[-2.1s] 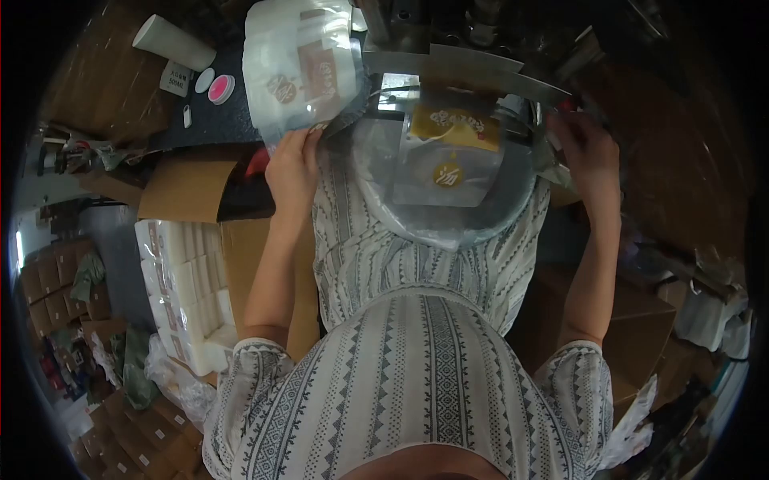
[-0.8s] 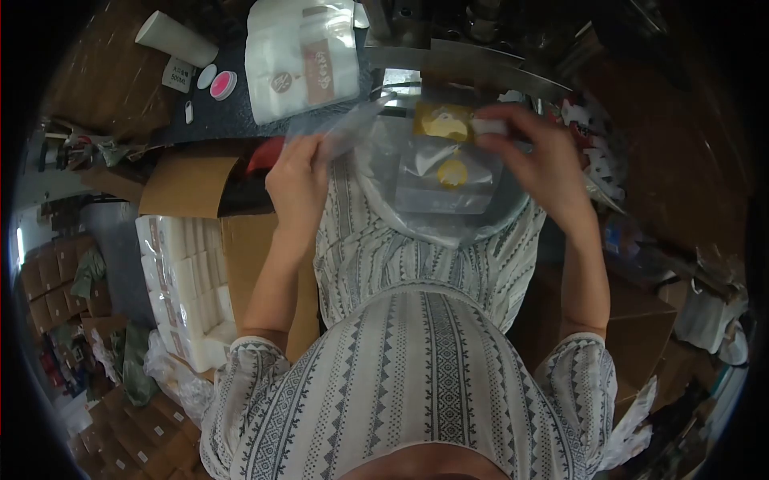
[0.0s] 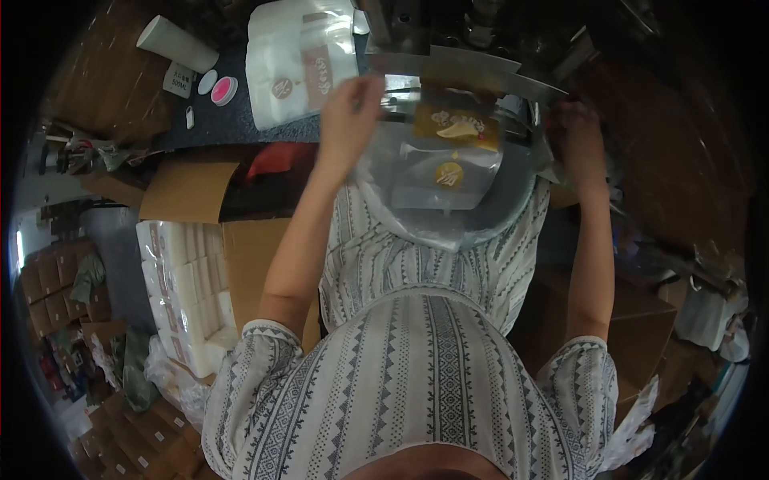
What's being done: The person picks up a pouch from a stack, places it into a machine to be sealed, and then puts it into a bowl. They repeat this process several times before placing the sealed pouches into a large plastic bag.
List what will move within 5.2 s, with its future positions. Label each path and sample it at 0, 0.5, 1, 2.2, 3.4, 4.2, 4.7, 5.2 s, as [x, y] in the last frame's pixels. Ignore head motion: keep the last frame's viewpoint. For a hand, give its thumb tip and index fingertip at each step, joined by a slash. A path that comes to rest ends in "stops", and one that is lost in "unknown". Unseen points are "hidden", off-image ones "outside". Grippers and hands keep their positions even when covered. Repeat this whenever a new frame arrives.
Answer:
clear pouch with yellow label: [300, 70] [332, 130] [433, 166] [451, 163] hidden hidden hidden hidden
clear pouch with yellow label: hidden hidden [305, 93] [315, 107] [451, 156] hidden hidden hidden
clear pouch with yellow label: hidden hidden hidden hidden [314, 114] [445, 174] [450, 145] [450, 145]
clear pouch with yellow label: hidden hidden hidden hidden hidden [302, 74] [301, 77] [377, 140]
left hand: [389, 90]/[374, 84] [325, 149]/[323, 143] [432, 168]/[427, 161] [337, 141]/[327, 123] [343, 136]/[330, 119] [444, 144]/[440, 153] [358, 124]/[337, 97] [356, 157]/[356, 146]
right hand: [564, 116]/[562, 103] [548, 135]/[554, 122] [488, 154]/[488, 130] [570, 134]/[571, 117] [571, 134]/[573, 128] [499, 130]/[497, 105] [572, 135]/[572, 119] [462, 146]/[463, 120]

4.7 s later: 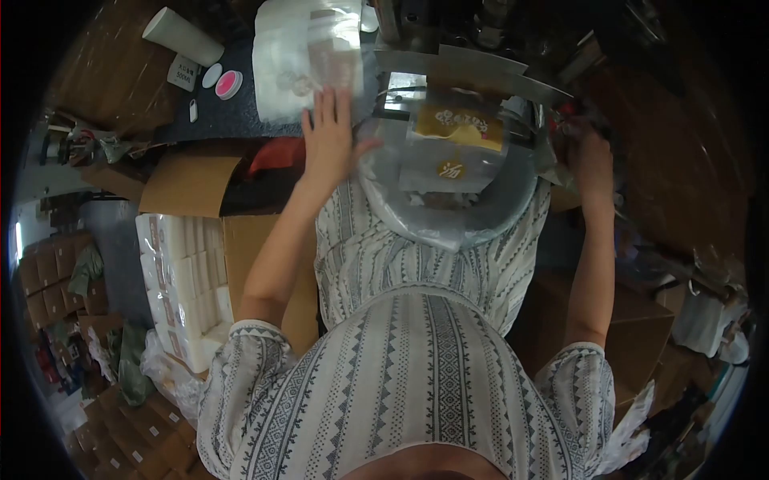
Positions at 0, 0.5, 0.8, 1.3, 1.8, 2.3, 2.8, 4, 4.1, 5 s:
clear pouch with yellow label: [308, 72] [382, 137] [445, 185] [459, 149] [459, 149] hidden hidden hidden hidden hidden
clear pouch with yellow label: hidden [309, 65] [309, 65] [309, 70] [371, 160] [450, 161] [456, 157] hidden hidden hidden
clear pouch with yellow label: hidden hidden hidden hidden [311, 79] [311, 79] [315, 107] [455, 150] [455, 150] hidden
clear pouch with yellow label: hidden hidden hidden hidden hidden hidden hidden [311, 67] [319, 93] [450, 162]
white plastic spout: hidden [466, 132] [474, 118] [470, 108] [465, 96] hidden hidden hidden hidden hidden
left hand: [362, 120]/[342, 93] [361, 152]/[361, 142] [441, 166]/[437, 167] [356, 95]/[325, 69] [380, 169]/[382, 165] [453, 108]/[453, 122] [335, 136]/[328, 116] [357, 113]/[335, 86] [346, 130]/[332, 108] [445, 113]/[447, 125]
right hand: [575, 138]/[575, 122] [467, 144]/[470, 119] [488, 140]/[485, 109] [566, 130]/[569, 127] [443, 161]/[432, 135] [577, 149]/[590, 127] [581, 142]/[582, 124] [573, 135]/[574, 123] [573, 139]/[575, 130] [564, 138]/[563, 121]

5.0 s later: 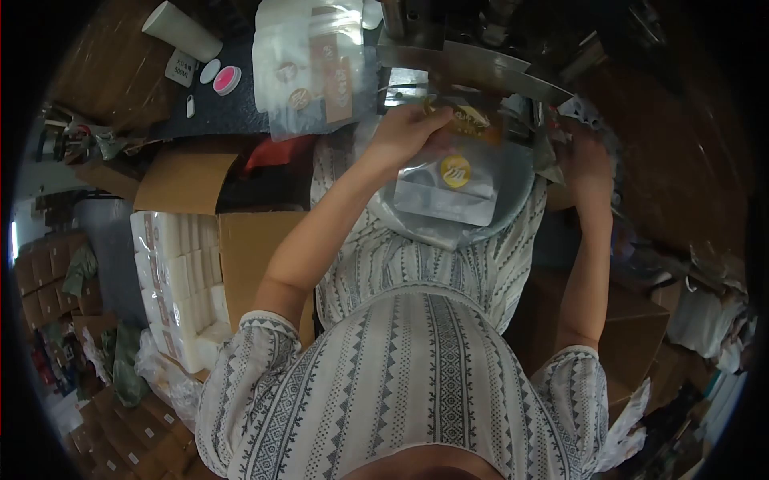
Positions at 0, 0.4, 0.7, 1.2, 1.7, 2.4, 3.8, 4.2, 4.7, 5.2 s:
clear pouch with yellow label: [315, 82] [318, 112] [365, 141] [454, 152] [455, 152] [455, 152] hidden hidden hidden hidden
clear pouch with yellow label: hidden hidden [310, 58] [310, 58] [310, 58] [324, 106] [453, 155] hidden hidden hidden
clear pouch with yellow label: hidden hidden hidden hidden hidden hidden [323, 107] [332, 118] [444, 179] [458, 150]
white plastic spout: hidden [525, 134] [423, 127] hidden hidden hidden hidden hidden hidden hidden
white plastic spout: hidden hidden hidden hidden hidden hidden hidden [508, 134] [471, 112] hidden
left hand: [445, 110]/[447, 123] [338, 127]/[328, 115] [350, 153]/[348, 149] [453, 117]/[452, 124] [337, 50]/[313, 23] [330, 133]/[327, 127] [335, 140]/[326, 130] [328, 136]/[324, 132] [438, 159]/[437, 159] [357, 99]/[328, 79]
right hand: [563, 137]/[562, 119] [535, 136]/[534, 122] [442, 134]/[432, 120] [527, 142]/[523, 119] [606, 178]/[614, 171] [556, 140]/[561, 128] [568, 140]/[575, 136] [513, 147]/[512, 127] [496, 138]/[495, 112] [554, 124]/[561, 104]

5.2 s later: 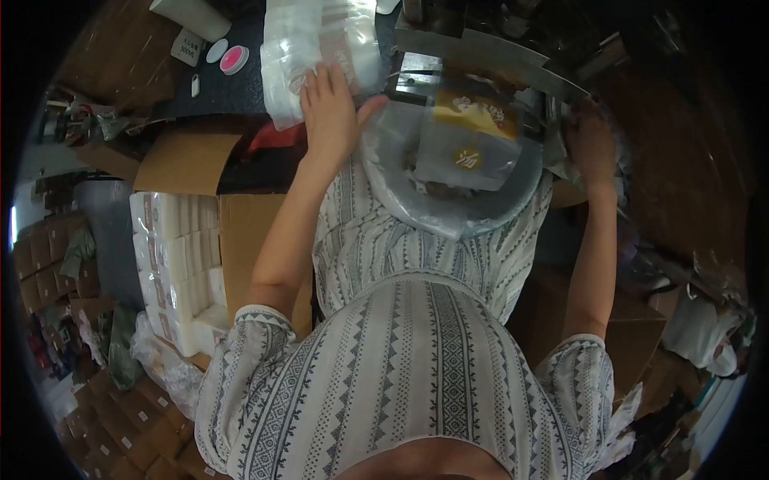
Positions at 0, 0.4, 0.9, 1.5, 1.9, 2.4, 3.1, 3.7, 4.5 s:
clear pouch with yellow label: [318, 72] [333, 110] [431, 148] [468, 135] [468, 135] hidden hidden hidden hidden
clear pouch with yellow label: hidden hidden [320, 62] [320, 62] [366, 115] [467, 150] [461, 148] [461, 137] hidden
clear pouch with yellow label: hidden hidden hidden hidden [320, 62] [320, 62] [320, 62] [342, 91] [443, 149]
white plastic spout: hidden [584, 133] [476, 142] hidden hidden hidden hidden hidden hidden
white plastic spout: hidden hidden hidden hidden [491, 115] [525, 116] hidden hidden hidden
white plastic spout: hidden hidden hidden hidden hidden hidden [587, 139] [494, 111] [485, 113]
left hand: [368, 83]/[339, 61] [347, 121]/[342, 120] [414, 155]/[413, 149] [399, 64]/[371, 45] [350, 125]/[347, 122] [452, 154]/[446, 151] [467, 105]/[466, 112] [338, 109]/[334, 109] [437, 153]/[433, 150]
right hand: [566, 121]/[574, 102] [575, 139]/[581, 125] [477, 152]/[472, 126] [567, 131]/[570, 122] [494, 130]/[495, 105] [536, 130]/[530, 106] [581, 136]/[580, 122] [505, 126]/[503, 101] [498, 125]/[491, 100]

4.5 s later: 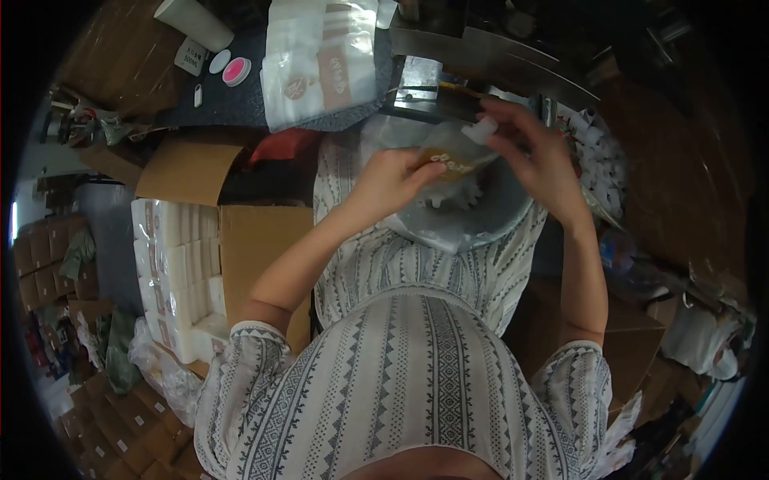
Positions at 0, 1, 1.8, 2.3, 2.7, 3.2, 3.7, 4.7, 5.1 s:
clear pouch with yellow label: [439, 166] [461, 156] hidden hidden hidden hidden hidden hidden hidden
clear pouch with yellow label: [320, 74] [342, 122] [460, 165] [456, 157] [456, 157] hidden hidden hidden hidden
clear pouch with yellow label: hidden hidden [318, 69] [322, 100] [359, 141] [457, 158] [461, 156] hidden hidden
clear pouch with yellow label: hidden hidden hidden hidden [317, 86] [317, 86] [316, 119] [447, 160] [458, 162]
white plastic spout: hidden [559, 137] [477, 93] hidden hidden hidden hidden hidden hidden
white plastic spout: hidden hidden hidden hidden hidden hidden [568, 143] [494, 143] hidden
left hand: [433, 168]/[430, 166] [341, 138]/[342, 125] [459, 130]/[455, 138] [355, 121]/[342, 108] [352, 142]/[350, 134] [460, 121]/[462, 132] [346, 134]/[341, 112] [452, 168]/[445, 166] [461, 110]/[465, 122]
right hand: [493, 141]/[486, 117] [564, 152]/[560, 130] [548, 146]/[551, 128] [566, 144]/[574, 133] [460, 130]/[456, 113] [539, 156]/[543, 134] [569, 158]/[571, 140] [505, 154]/[496, 130] [586, 162]/[591, 147]

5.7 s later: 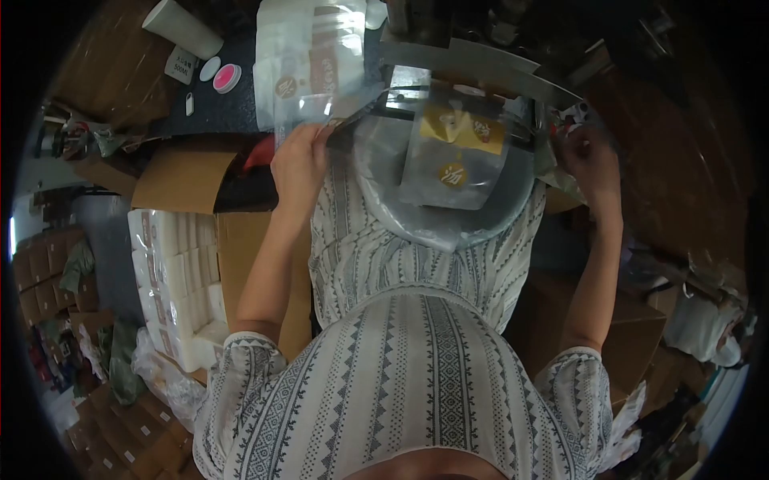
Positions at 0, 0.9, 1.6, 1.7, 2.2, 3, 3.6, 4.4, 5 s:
clear pouch with yellow label: [327, 114] [351, 165] [347, 197] [353, 191] [352, 187] [422, 174] [452, 160] [448, 170] hidden
clear pouch with yellow label: hidden [308, 76] [308, 76] [308, 76] [308, 76] [308, 76] [308, 76] [370, 134] [449, 156]
white plastic spout: hidden hidden hidden hidden hidden [470, 162] [470, 138] [470, 96] hidden
left hand: [325, 135]/[322, 128] [345, 185]/[344, 176] [337, 224]/[338, 218] [337, 221]/[338, 214] [348, 202]/[348, 200] [402, 181]/[400, 178] [453, 117]/[453, 133] [371, 159]/[373, 149] [412, 98]/[403, 95]
right hand: [565, 148]/[569, 136] [426, 171]/[426, 160] [429, 157]/[431, 148] [430, 150]/[433, 146] [424, 170]/[428, 157] [470, 172]/[473, 149] [545, 153]/[551, 131] [455, 142]/[452, 120] [576, 136]/[587, 123]

